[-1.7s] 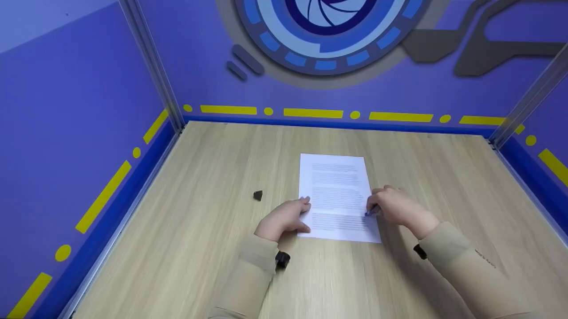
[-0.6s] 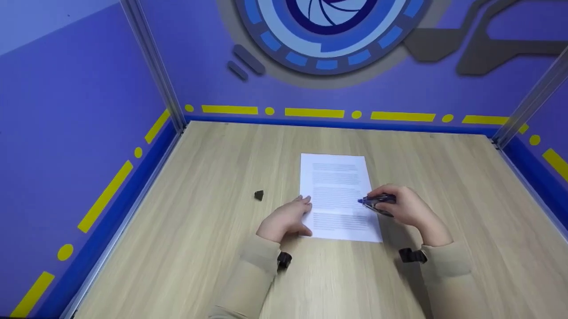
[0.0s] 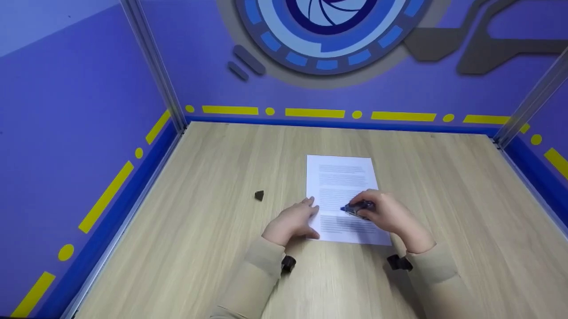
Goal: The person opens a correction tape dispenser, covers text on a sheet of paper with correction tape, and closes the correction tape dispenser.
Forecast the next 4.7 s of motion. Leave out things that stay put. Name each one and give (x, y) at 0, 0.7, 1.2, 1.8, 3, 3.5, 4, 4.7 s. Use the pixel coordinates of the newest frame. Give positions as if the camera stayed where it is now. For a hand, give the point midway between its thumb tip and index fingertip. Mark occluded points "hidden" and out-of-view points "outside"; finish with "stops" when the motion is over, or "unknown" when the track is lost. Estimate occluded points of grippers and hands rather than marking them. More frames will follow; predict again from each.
blue correction tape dispenser: (359, 208) (336, 222) (334, 224) (333, 226) (329, 224) (330, 223) (330, 223) (335, 223)
right hand: (358, 212) (336, 225) (334, 227) (332, 228) (330, 225) (332, 226) (333, 225) (337, 225)

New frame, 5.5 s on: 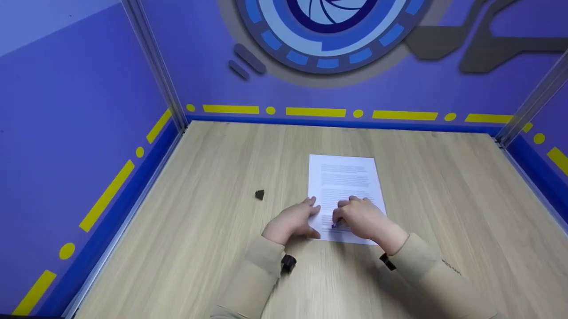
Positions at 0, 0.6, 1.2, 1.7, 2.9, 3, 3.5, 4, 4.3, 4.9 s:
blue correction tape dispenser: (339, 222) (344, 223) (347, 223) (350, 223) (358, 225) (358, 225) (361, 225) (364, 225) stops
right hand: (341, 225) (345, 226) (349, 226) (352, 226) (361, 226) (362, 227) (364, 227) (365, 228) (367, 227) (371, 227)

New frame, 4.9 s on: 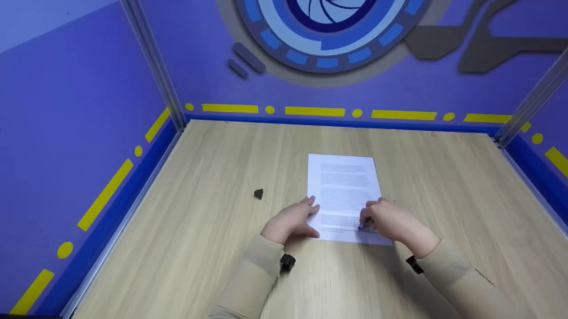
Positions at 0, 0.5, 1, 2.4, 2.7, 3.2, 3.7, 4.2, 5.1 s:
blue correction tape dispenser: (367, 224) (370, 224) (373, 225) (381, 225) (383, 225) (386, 225) (387, 225) (390, 226) (401, 209)
right hand: (370, 226) (373, 227) (376, 227) (385, 228) (386, 227) (389, 228) (389, 228) (393, 229) (398, 215)

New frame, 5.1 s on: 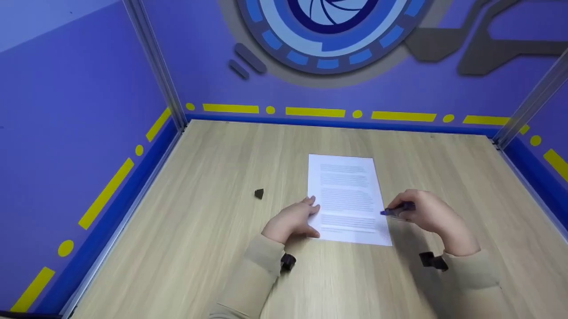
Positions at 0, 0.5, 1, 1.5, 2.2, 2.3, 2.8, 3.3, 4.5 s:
blue correction tape dispenser: (400, 209) (376, 204) (367, 204) (360, 209) (352, 214) (351, 215) (348, 219) stops
small dark dispenser cap: (259, 193) (259, 193) (259, 193) (259, 193) (259, 193) (259, 193) (261, 192) (266, 194) (324, 208)
left hand: (322, 222) (322, 222) (322, 223) (320, 217) (268, 192) (267, 193) (265, 198) (272, 202) (331, 215)
right hand: (398, 215) (373, 209) (363, 200) (356, 202) (349, 207) (348, 208) (345, 211) (344, 212) (343, 215)

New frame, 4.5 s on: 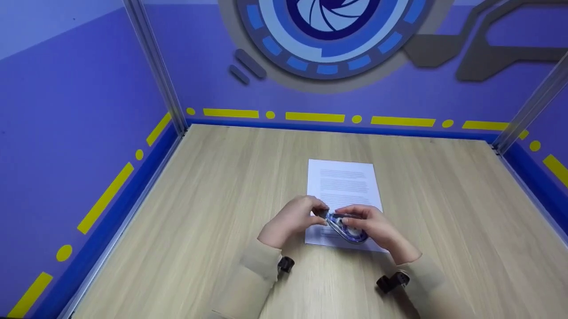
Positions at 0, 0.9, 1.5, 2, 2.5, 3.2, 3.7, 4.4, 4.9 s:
blue correction tape dispenser: (346, 227) (347, 228) (347, 229) (348, 228) (346, 224) (344, 218) (345, 216) (379, 200) (416, 199)
small dark dispenser cap: (323, 214) (324, 216) (326, 218) (328, 218) (328, 214) (325, 213) (328, 211) (366, 192) (407, 188)
left hand: (331, 220) (333, 224) (337, 226) (339, 226) (338, 222) (336, 219) (336, 216) (306, 193) (279, 180)
right hand: (342, 220) (342, 221) (343, 222) (343, 221) (344, 218) (342, 222) (344, 220) (378, 203) (416, 199)

